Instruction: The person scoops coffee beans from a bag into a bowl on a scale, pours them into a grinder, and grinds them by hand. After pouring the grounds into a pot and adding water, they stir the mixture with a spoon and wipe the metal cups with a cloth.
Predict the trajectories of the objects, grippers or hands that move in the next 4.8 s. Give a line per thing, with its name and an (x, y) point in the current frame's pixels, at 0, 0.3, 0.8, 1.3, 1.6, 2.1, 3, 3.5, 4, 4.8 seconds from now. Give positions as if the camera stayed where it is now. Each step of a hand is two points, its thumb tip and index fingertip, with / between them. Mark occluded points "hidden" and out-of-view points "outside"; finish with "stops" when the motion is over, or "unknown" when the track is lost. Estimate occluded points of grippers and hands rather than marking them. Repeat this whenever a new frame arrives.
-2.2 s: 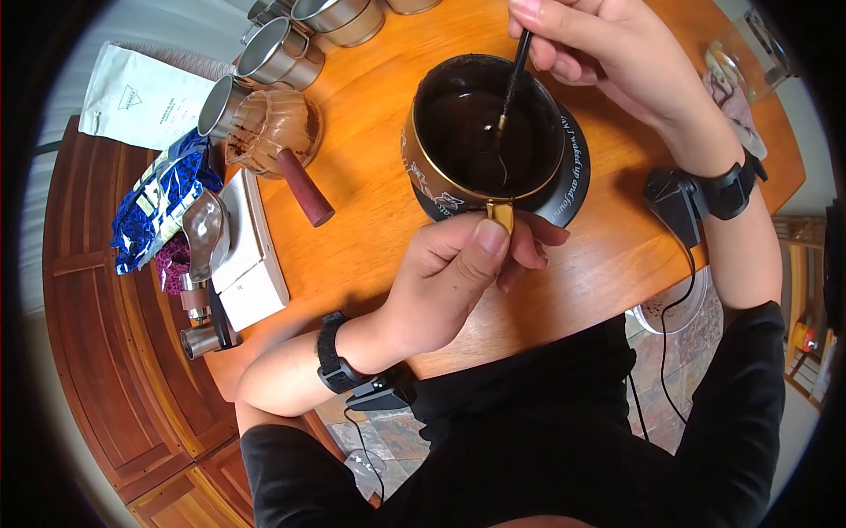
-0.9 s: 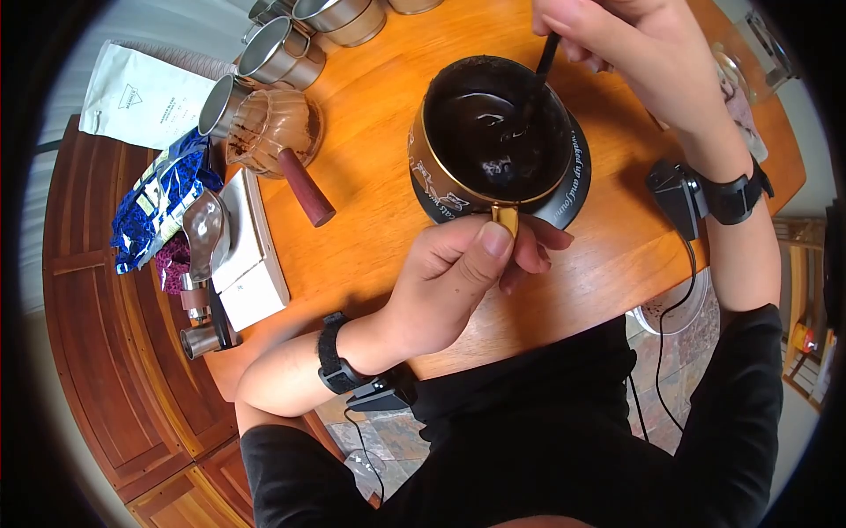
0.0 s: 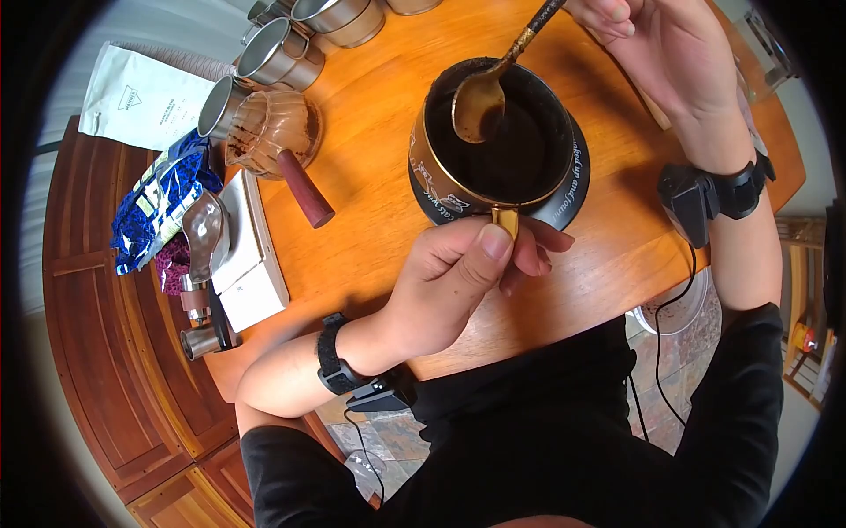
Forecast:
gold spoon with black handle: (516, 53) (516, 66) (515, 100) (520, 53) (516, 53) (525, 99) (521, 57) (539, 86) (527, 38) (526, 37)
right hand: outside outside/(556, 3) outside/(514, 31) outside outside (515, 15)/(518, 43) outside (517, 16)/(523, 46) outside outside

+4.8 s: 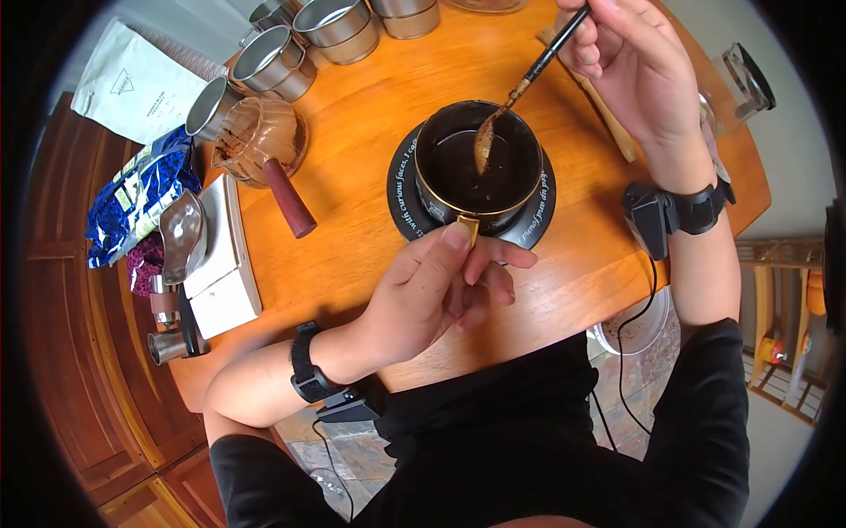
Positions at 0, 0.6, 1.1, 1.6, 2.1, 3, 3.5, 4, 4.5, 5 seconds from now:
black mug with gold handle: (478, 162) (454, 175) (458, 181) (448, 192) (463, 180) (496, 44) stops
black saucer with white lettering: (472, 185) (472, 185) (472, 185) (472, 185) (479, 184) (493, 65) stops
gold spoon with black handle: (524, 84) (470, 113) (468, 149) (457, 153) (470, 139) (517, 7) stops
pink and grey cloth: (714, 148) (714, 148) (714, 148) (714, 148) (714, 148) (714, 148) (714, 148) (714, 148) (721, 181) (322, 355)
left hand: (446, 219)/(468, 277) (451, 227)/(489, 277) (462, 232)/(498, 252) (397, 250)/(417, 267) (385, 245)/(408, 277) (389, 251)/(407, 278) (393, 253)/(409, 279) (396, 255)/(411, 281) (440, 278)/(442, 251) (436, 323)/(445, 261)
right hand: outside (545, 15)/(525, 28) (507, 48)/(503, 69) (560, 22)/(541, 37) (517, 266)/(518, 140) (512, 114)/(539, 61) (641, 115)/(663, 113) (657, 129)/(666, 100) (739, 168)/(719, 128) (420, 354)/(370, 348)

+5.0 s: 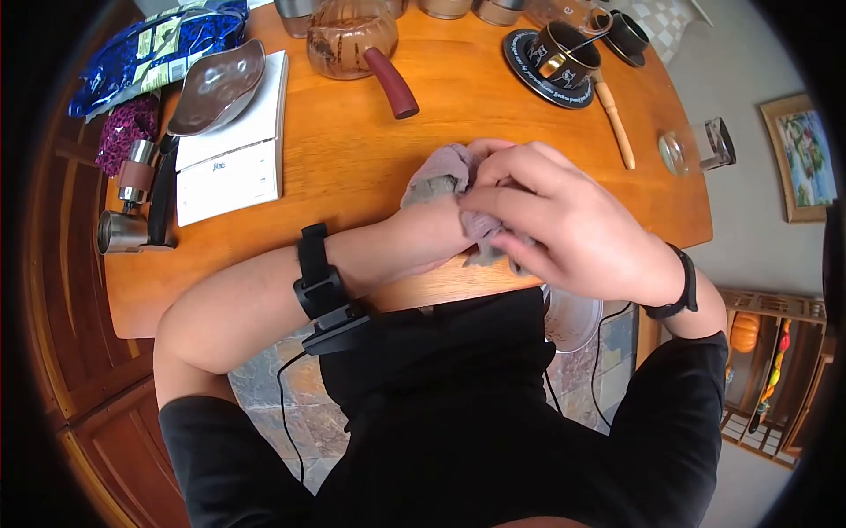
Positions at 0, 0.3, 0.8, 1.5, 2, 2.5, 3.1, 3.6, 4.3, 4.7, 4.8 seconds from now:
pink and grey cloth: (456, 198) (537, 177) (552, 180) (706, 166) (668, 170) (671, 172) (571, 77) (521, 106) (497, 105) stops
steel cup with tan sleeve: (500, 8) (500, 8) (500, 8) (500, 8) (500, 8) (500, 8) (500, 8) (500, 8) outside outside outside
left hand: (527, 210)/(531, 171) (519, 192)/(522, 169) (498, 154)/(500, 171) (504, 162)/(505, 178) (508, 169)/(506, 181) (505, 175)/(492, 187) (493, 171)/(477, 185) (536, 181)/(520, 213) outside outside outside
right hand: (516, 230)/(489, 209) (578, 177)/(556, 148) (535, 203)/(521, 147) (680, 182)/(674, 155) (660, 178)/(660, 157) (664, 187)/(665, 159) (570, 92)/(527, 84) (519, 94)/(483, 88) (524, 83)/(481, 75) stops

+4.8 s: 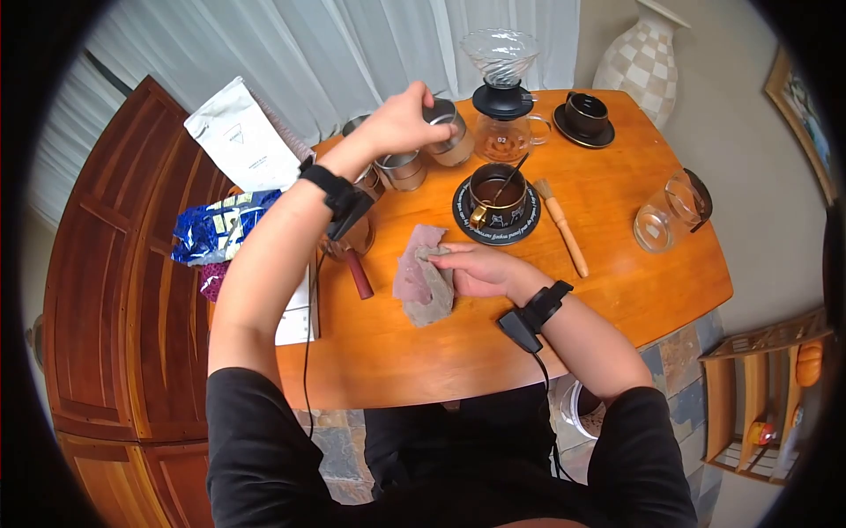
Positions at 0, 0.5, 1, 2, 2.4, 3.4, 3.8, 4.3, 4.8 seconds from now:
pink and grey cloth: (424, 275) (437, 278) (442, 286) (469, 288) (472, 279) (474, 285) stops
steel cup with tan sleeve: (447, 133) (378, 258) (395, 276) (415, 304) (420, 284) (419, 291) (412, 299) (409, 296) (408, 293)
left hand: (452, 131)/(424, 106) (357, 257)/(332, 227) (379, 261)/(351, 241) (399, 270)/(395, 242) (409, 288)/(413, 229) (418, 333)/(429, 246) (403, 331)/(432, 259) (399, 327)/(426, 256) (405, 319)/(426, 249)
right hand: (433, 256)/(412, 254) (438, 248)/(411, 243) (448, 265)/(407, 243) (447, 258)/(407, 277) (454, 244)/(409, 259) (448, 272)/(413, 261) (436, 288)/(408, 269) (443, 262)/(412, 267) (441, 261)/(413, 265)

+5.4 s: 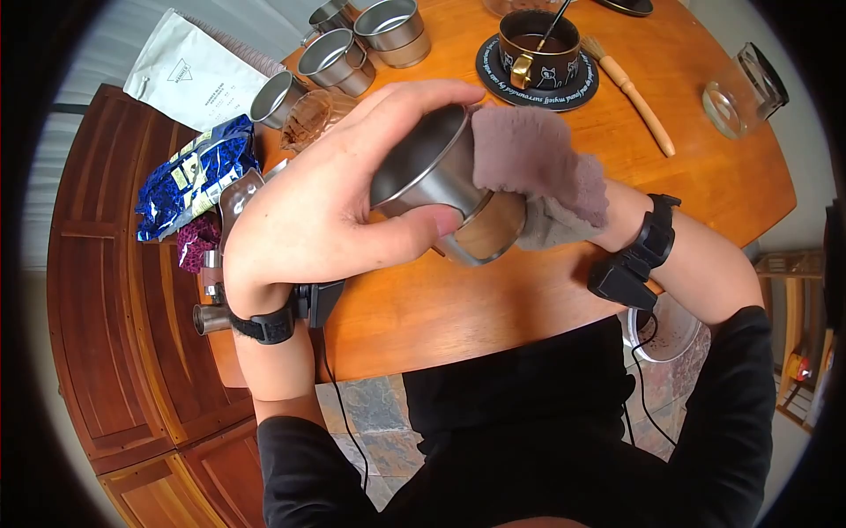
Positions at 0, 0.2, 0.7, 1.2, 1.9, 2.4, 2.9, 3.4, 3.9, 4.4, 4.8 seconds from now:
pink and grey cloth: (542, 172) (552, 158) (541, 181) (475, 203) (451, 224) (464, 215) (459, 199) (472, 157) (470, 130) (485, 133) (507, 122)
steel cup with tan sleeve: (449, 182) (458, 181) (443, 204) outside (459, 12) (459, 21) stops
steel cup with tan sleeve: (393, 33) (393, 33) (393, 33) (393, 33) (393, 33) (393, 33) outside outside (389, 172) (428, 182) (465, 203)
left hand: (445, 228)/(460, 89) (439, 229)/(455, 93) (408, 279)/(409, 59) outside (483, 10)/outside (441, 13)/outside (400, 24)/outside (404, 116)/(371, 5) (386, 141)/(365, 110) (429, 186)/(398, 108) (458, 290)/(443, 99)
right hand: (495, 180)/(445, 135) (494, 168)/(446, 158) (476, 181)/(460, 182) (471, 132)/(423, 187) (461, 194)/(417, 173) (463, 175)/(423, 159) (466, 154)/(430, 146) (492, 87)/(445, 88) (513, 85)/(430, 86) (491, 114)/(430, 114) (514, 111)/(444, 130)

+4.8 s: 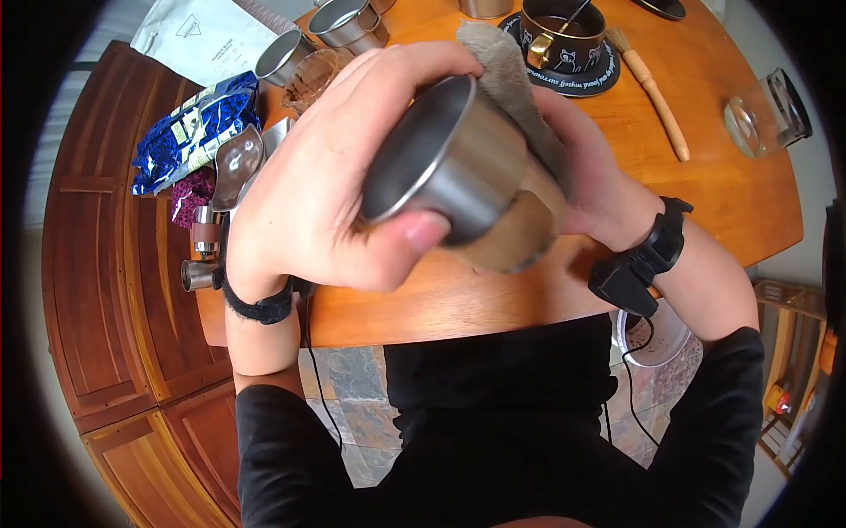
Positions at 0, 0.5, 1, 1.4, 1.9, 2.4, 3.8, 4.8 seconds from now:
pink and grey cloth: (518, 95) (515, 102) (522, 136) (512, 115) (517, 120) hidden (530, 140) (520, 126)
steel cup with tan sleeve: (463, 174) (466, 166) (460, 151) (454, 137) (460, 138) (465, 149) (461, 162) (454, 140)
left hand: (442, 266)/(451, 62) (462, 218)/(470, 62) (442, 168)/(468, 57) (452, 140)/(446, 45) (455, 190)/(471, 46) (482, 207)/(467, 60) (462, 227)/(488, 88) (440, 196)/(472, 67)
right hand: (527, 85)/(450, 97) (510, 73)/(435, 104) (501, 73)/(435, 108) (501, 71)/(441, 94) (508, 63)/(440, 90) unknown

